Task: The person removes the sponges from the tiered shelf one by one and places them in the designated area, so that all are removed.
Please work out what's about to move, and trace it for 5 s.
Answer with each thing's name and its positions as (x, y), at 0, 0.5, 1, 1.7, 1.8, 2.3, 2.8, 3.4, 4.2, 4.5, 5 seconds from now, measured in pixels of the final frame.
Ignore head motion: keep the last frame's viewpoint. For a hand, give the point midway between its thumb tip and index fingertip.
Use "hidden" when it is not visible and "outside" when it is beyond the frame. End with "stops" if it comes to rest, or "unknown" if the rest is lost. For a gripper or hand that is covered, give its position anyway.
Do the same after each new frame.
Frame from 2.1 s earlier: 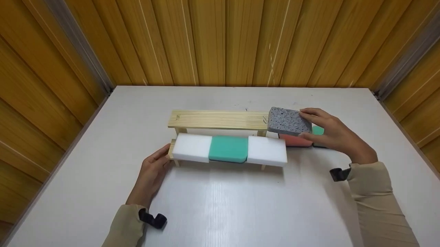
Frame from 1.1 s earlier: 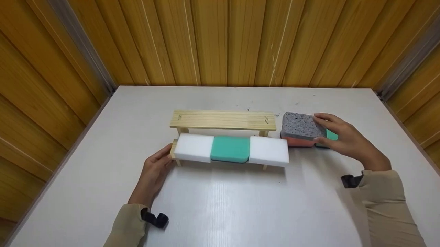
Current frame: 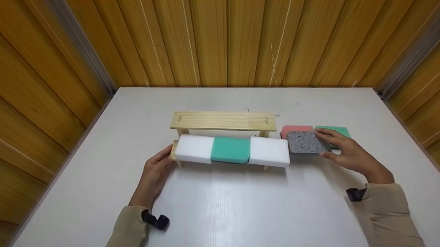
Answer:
gray speckled sponge: (308, 142) (308, 149) (308, 152) (307, 154) (308, 154) (306, 155) stops
right hand: (322, 146) (321, 152) (320, 155) (320, 157) (319, 157) (320, 158) (321, 159) (321, 160) (320, 159) (319, 155) (317, 148)

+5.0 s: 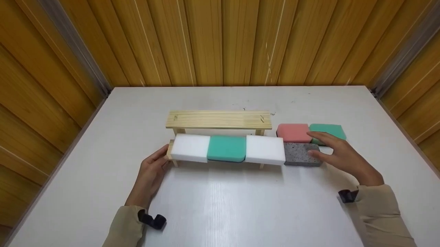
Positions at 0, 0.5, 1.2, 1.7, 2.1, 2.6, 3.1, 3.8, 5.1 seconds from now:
right hand: (312, 146) (306, 145) (292, 147) (283, 149) (278, 150) (273, 152) (272, 153) (272, 153) (278, 150)

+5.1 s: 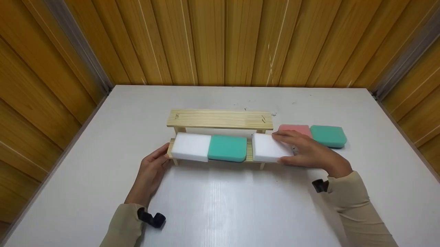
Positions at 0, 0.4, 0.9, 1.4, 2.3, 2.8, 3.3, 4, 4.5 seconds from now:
white sponge: (272, 148) (276, 148) (282, 149) (289, 147) (299, 147) (308, 146) (316, 147) (325, 151) (333, 151)
right hand: (279, 150) (283, 151) (288, 151) (295, 150) (305, 149) (315, 149) (323, 149) (333, 153) (340, 153)

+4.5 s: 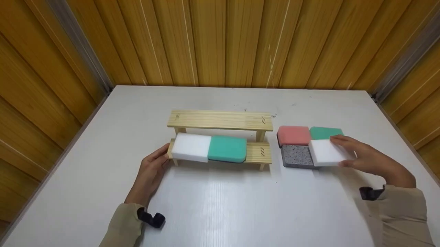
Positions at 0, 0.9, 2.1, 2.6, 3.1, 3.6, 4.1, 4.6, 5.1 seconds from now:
right hand: (340, 154) (351, 155) (346, 157) (344, 159) (343, 159) (343, 160) (343, 160) (339, 151) (330, 145)

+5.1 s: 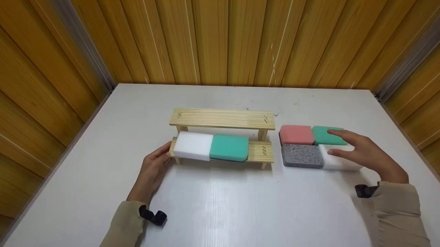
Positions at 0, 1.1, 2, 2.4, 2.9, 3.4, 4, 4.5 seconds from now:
right hand: (332, 144) (294, 138) (273, 143) (263, 145) (249, 148) (240, 151) stops

